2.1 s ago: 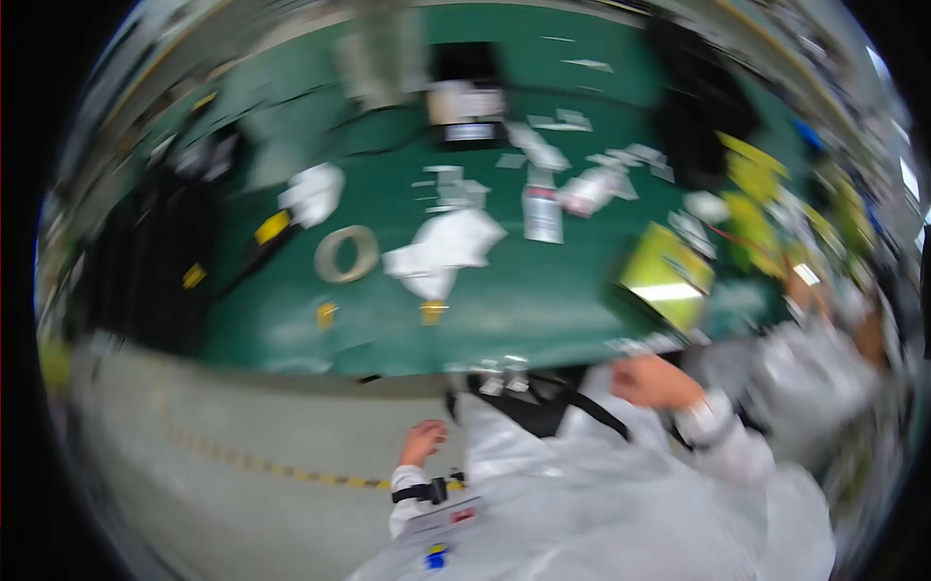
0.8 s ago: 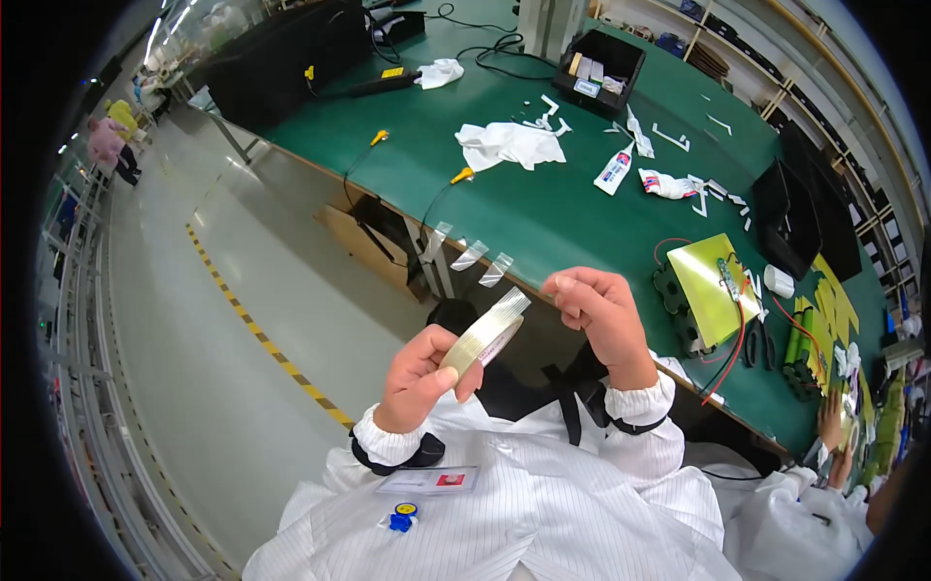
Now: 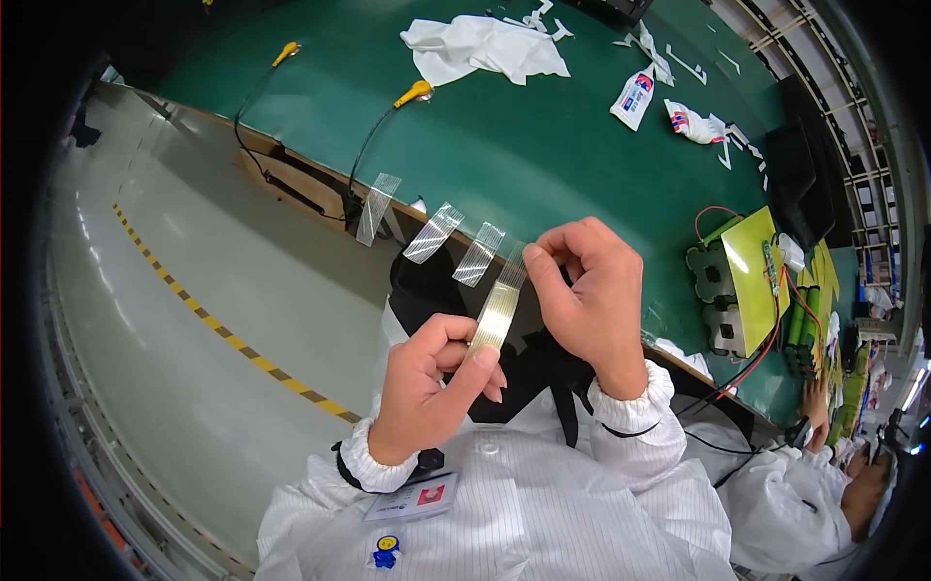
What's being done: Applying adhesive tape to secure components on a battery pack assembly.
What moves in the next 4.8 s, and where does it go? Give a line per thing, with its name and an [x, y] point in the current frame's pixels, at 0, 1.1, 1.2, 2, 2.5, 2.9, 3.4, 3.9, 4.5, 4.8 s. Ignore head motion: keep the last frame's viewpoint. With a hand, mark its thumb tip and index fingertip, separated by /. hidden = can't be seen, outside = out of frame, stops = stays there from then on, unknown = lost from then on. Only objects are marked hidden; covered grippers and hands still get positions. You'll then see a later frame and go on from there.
roll of clear filament tape: [492, 327] [464, 358] [457, 359] [379, 325] [400, 331] [432, 349] [462, 376] [458, 383] stops
black-handled scissors: hidden hidden hidden [775, 316] [762, 390] [795, 425] [606, 376] [580, 352] [582, 344] [584, 345]
left hand: [485, 353]/[486, 341] [464, 356]/[467, 339] [474, 354]/[480, 327] [418, 328]/[431, 309] [429, 318]/[439, 310] [455, 335]/[466, 330] [470, 353]/[484, 350] [468, 356]/[483, 353] stops
right hand: [533, 252]/[543, 255] [523, 253]/[553, 253] [533, 293]/[555, 290] [750, 341]/[767, 327] [729, 418]/[753, 398] [737, 485]/[771, 424] [638, 458]/[625, 368] [628, 408]/[604, 361] [615, 381]/[597, 354] [610, 379]/[599, 358]

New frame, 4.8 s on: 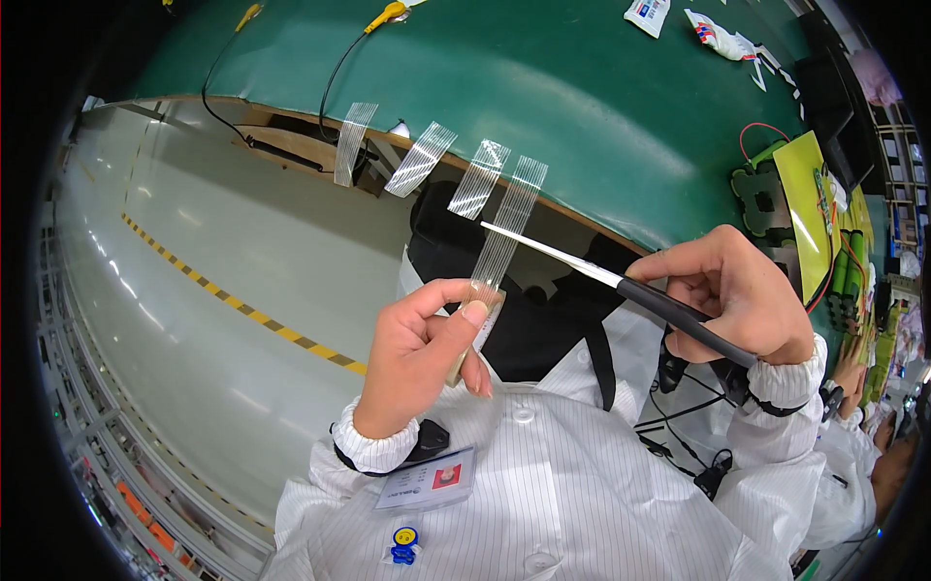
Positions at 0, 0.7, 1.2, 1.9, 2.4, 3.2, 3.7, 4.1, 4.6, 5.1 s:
roll of clear filament tape: [474, 337] [428, 371] [283, 213] hidden hidden [290, 244] [286, 253] [290, 258] [275, 301] [250, 289]
black-handled scissors: [621, 285] [596, 359] [678, 245] [244, 139] [250, 120] [404, 185] [346, 149] [342, 148] [344, 206] [666, 61]
left hand: [477, 308]/[495, 301] [430, 371]/[447, 368] [267, 161]/[293, 167] [294, 144]/[315, 142] [303, 163]/[328, 147] [283, 196]/[307, 199] [274, 198]/[299, 201] [274, 200]/[299, 202] [271, 260]/[288, 261] [242, 248]/[262, 250]
right hand: [653, 326]/[638, 300] [651, 412]/[630, 344] [601, 360]/[638, 247] [284, 200]/[285, 100] [294, 178]/[289, 82] [446, 274]/[463, 227] [379, 184]/[411, 191] [374, 190]/[404, 187] [384, 261]/[405, 215] [637, 237]/[631, 99]

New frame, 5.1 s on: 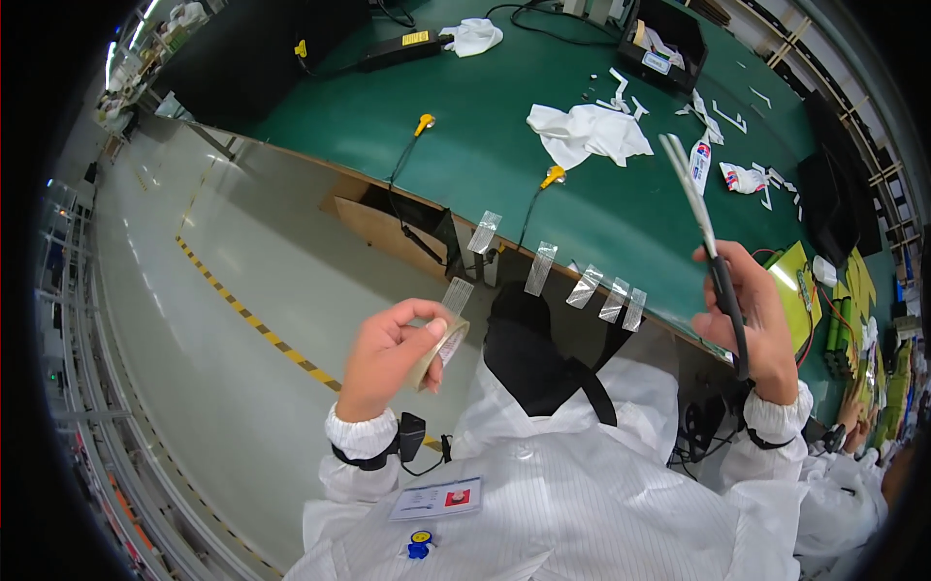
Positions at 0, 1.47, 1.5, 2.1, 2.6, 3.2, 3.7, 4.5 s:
roll of clear filament tape: [441, 353] [621, 383] [622, 383] [610, 383] [609, 397] [608, 399] [609, 403] [539, 429]
black-handled scissors: [714, 254] [703, 273] [702, 272] [682, 262] [738, 379] [704, 376] [697, 377] [728, 425]
left hand: [443, 322]/[451, 326] [649, 349]/[646, 347] [649, 347]/[646, 347] [636, 354]/[631, 348] [634, 376]/[632, 368] [630, 371]/[627, 369] [631, 375]/[628, 374] [549, 453]/[549, 400]
right hand: [698, 335]/[696, 268] [674, 313]/[705, 281] [674, 309]/[704, 280] [656, 301]/[687, 273] [748, 408]/[743, 378] [723, 405]/[710, 384] [720, 404]/[703, 385] [733, 449]/[730, 416]

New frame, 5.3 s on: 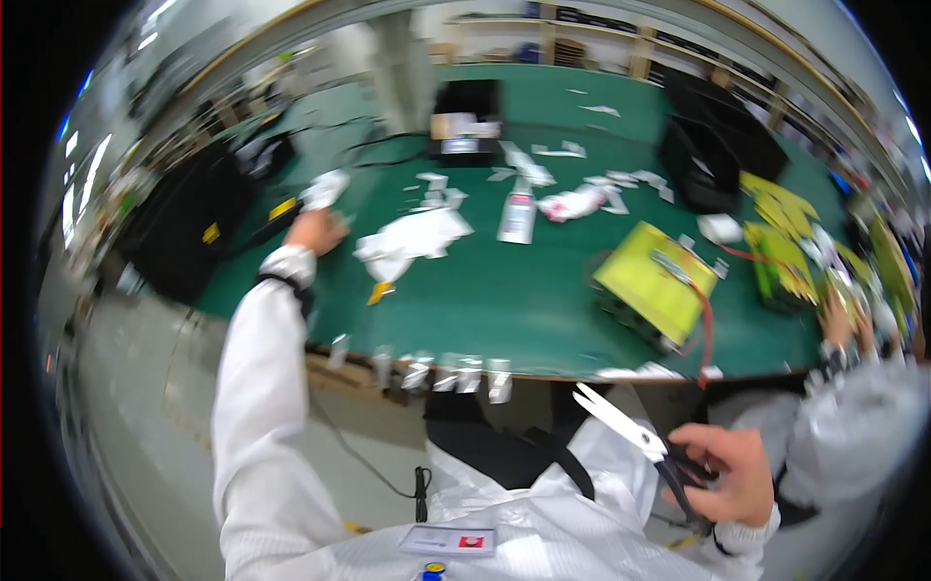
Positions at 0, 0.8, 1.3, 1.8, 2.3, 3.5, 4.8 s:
black-handled scissors: [658, 452] [737, 307] stops
green battery pack with yellow cover and circuit board: [655, 286] [655, 286] [640, 284] [634, 279] [639, 285] [667, 308] [654, 308]
left hand: [341, 230]/[333, 214] [350, 283]/[351, 238] [580, 279]/[553, 264] [593, 275]/[558, 254] [608, 290]/[574, 264] [674, 358]/[631, 297] [651, 334]/[621, 287]
right hand: [670, 489]/[677, 444] [733, 324]/[744, 321] [679, 362]/[688, 343] [699, 243]/[691, 228] [694, 275]/[689, 282] [699, 321]/[702, 294] [662, 364]/[711, 291]

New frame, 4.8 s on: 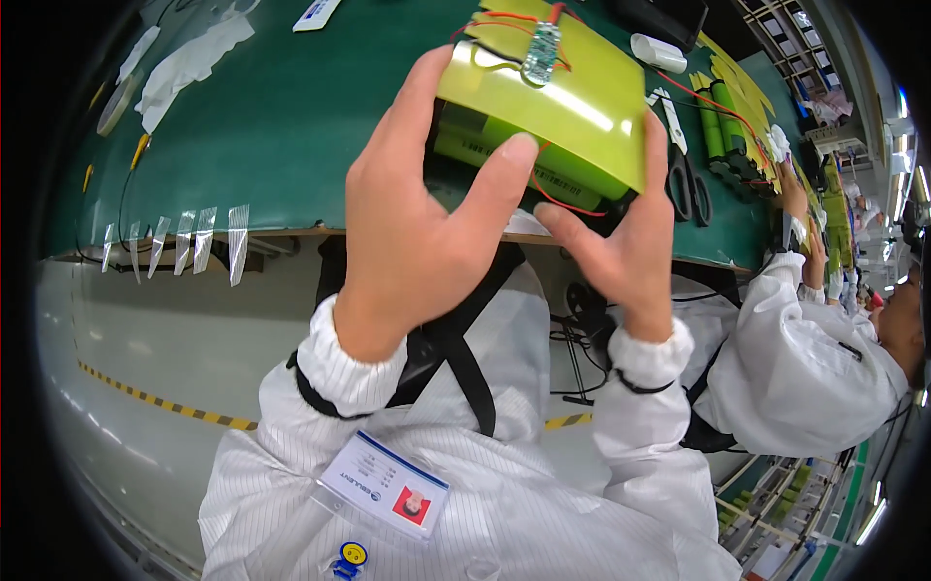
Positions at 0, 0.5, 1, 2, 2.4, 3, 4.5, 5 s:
green battery pack with yellow cover and circuit board: [538, 109] [537, 95] [542, 104] [571, 104] [574, 108] [572, 102] [562, 98] [558, 100]
left hand: [522, 150]/[468, 59] [524, 158]/[475, 47] [472, 138]/[439, 80] [478, 175]/[471, 113] [472, 176]/[475, 116] [474, 172]/[473, 115] [478, 153]/[462, 105] [482, 158]/[475, 100]
right hand: [547, 214]/[653, 113] [636, 146]/[639, 92] [611, 161]/[640, 98] [622, 189]/[666, 104] [622, 197]/[680, 105] [619, 188]/[676, 95] [595, 198]/[633, 87] [595, 212]/[623, 98]

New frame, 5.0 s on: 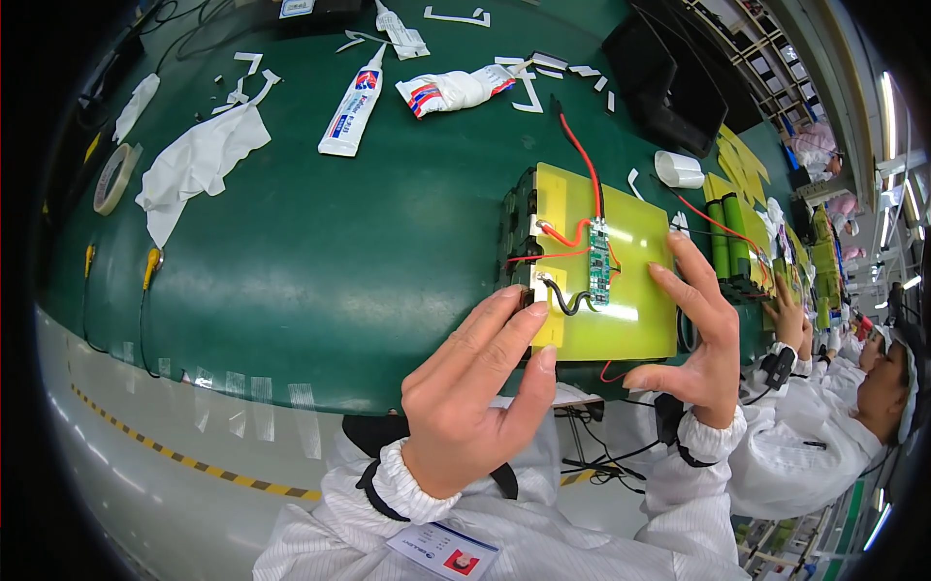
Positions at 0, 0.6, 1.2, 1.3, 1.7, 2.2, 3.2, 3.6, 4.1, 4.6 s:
left hand: [537, 352]/[536, 304] [549, 356]/[529, 295] [546, 353]/[514, 285] [548, 353]/[515, 286] [558, 346]/[513, 281] [532, 324]/[520, 288] [546, 304]/[533, 266] [529, 314]/[515, 278] [531, 330]/[511, 291] [547, 355]/[536, 312]
right hand: [621, 379]/[655, 266] [588, 314]/[616, 225] [598, 302]/[619, 215] [593, 308]/[620, 213] [571, 364]/[611, 220] [596, 349]/[624, 204] unknown

